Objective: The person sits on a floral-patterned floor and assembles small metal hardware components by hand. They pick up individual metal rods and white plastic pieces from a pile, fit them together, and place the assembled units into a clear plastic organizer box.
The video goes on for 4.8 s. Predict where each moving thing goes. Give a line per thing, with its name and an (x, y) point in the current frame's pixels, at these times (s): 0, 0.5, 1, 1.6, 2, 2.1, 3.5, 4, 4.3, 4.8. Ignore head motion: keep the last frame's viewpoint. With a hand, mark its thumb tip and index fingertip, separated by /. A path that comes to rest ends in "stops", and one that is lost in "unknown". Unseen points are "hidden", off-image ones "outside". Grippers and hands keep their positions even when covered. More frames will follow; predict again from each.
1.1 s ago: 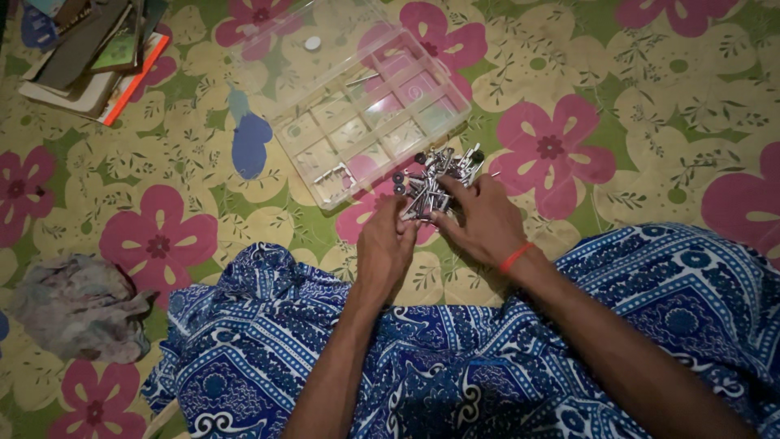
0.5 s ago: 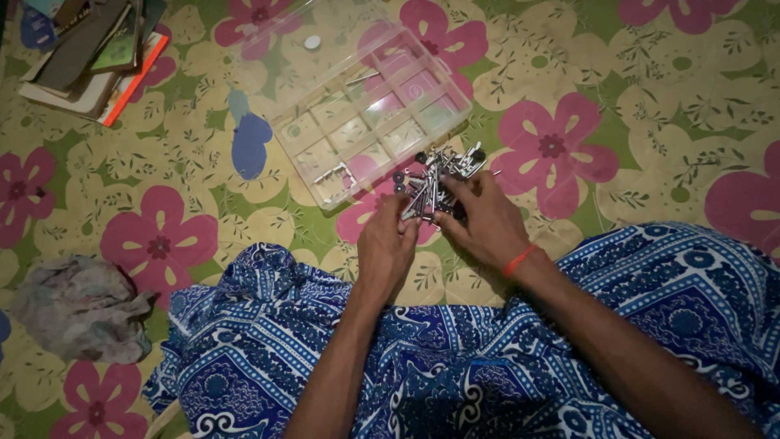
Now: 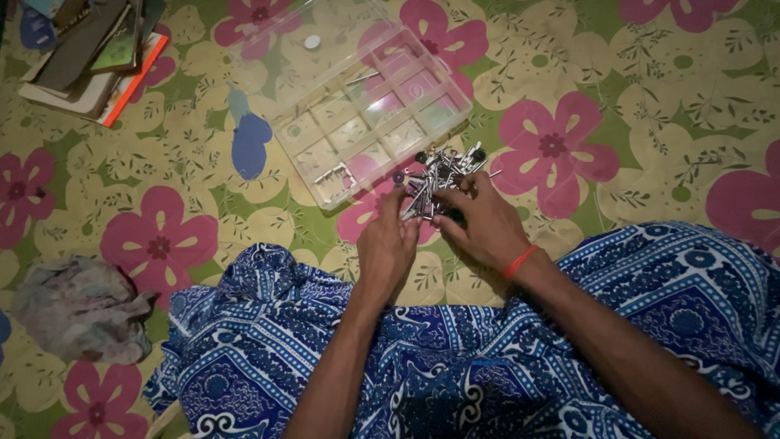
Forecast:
small bunch of metal rods: (412, 219) (411, 220) (412, 220) (411, 222) (429, 229) (432, 228) (429, 220) (422, 221) stops
small metal rod: hidden hidden hidden hidden (463, 220) (456, 217) (441, 220) hidden hidden hidden
left hand: (417, 220)/(403, 190) (418, 219)/(402, 200) (419, 220)/(401, 199) (422, 224)/(405, 218) (435, 246)/(415, 226) (440, 246)/(420, 227) (431, 225)/(420, 222) (430, 225)/(414, 220) (430, 226)/(415, 220) (431, 222)/(412, 206)
right hand: (438, 223)/(438, 193) (437, 230)/(440, 193) (445, 230)/(441, 193) (444, 234)/(450, 186) (461, 231)/(467, 208) (456, 227)/(467, 212) (450, 220)/(459, 210) (454, 207)/(464, 178) (453, 213)/(466, 181) (450, 217)/(453, 187)

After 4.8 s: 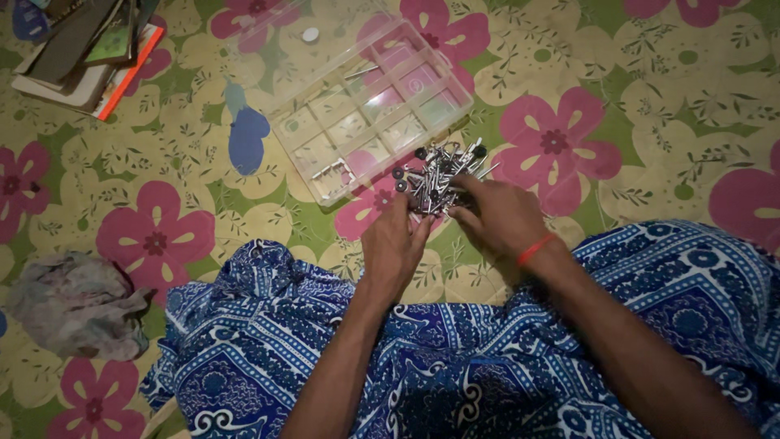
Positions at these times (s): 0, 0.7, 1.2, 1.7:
small metal rod: hidden hidden (468, 204) (439, 206)
right hand: (451, 213)/(453, 183) (469, 227)/(485, 184) (467, 212)/(478, 197) (444, 212)/(447, 192)

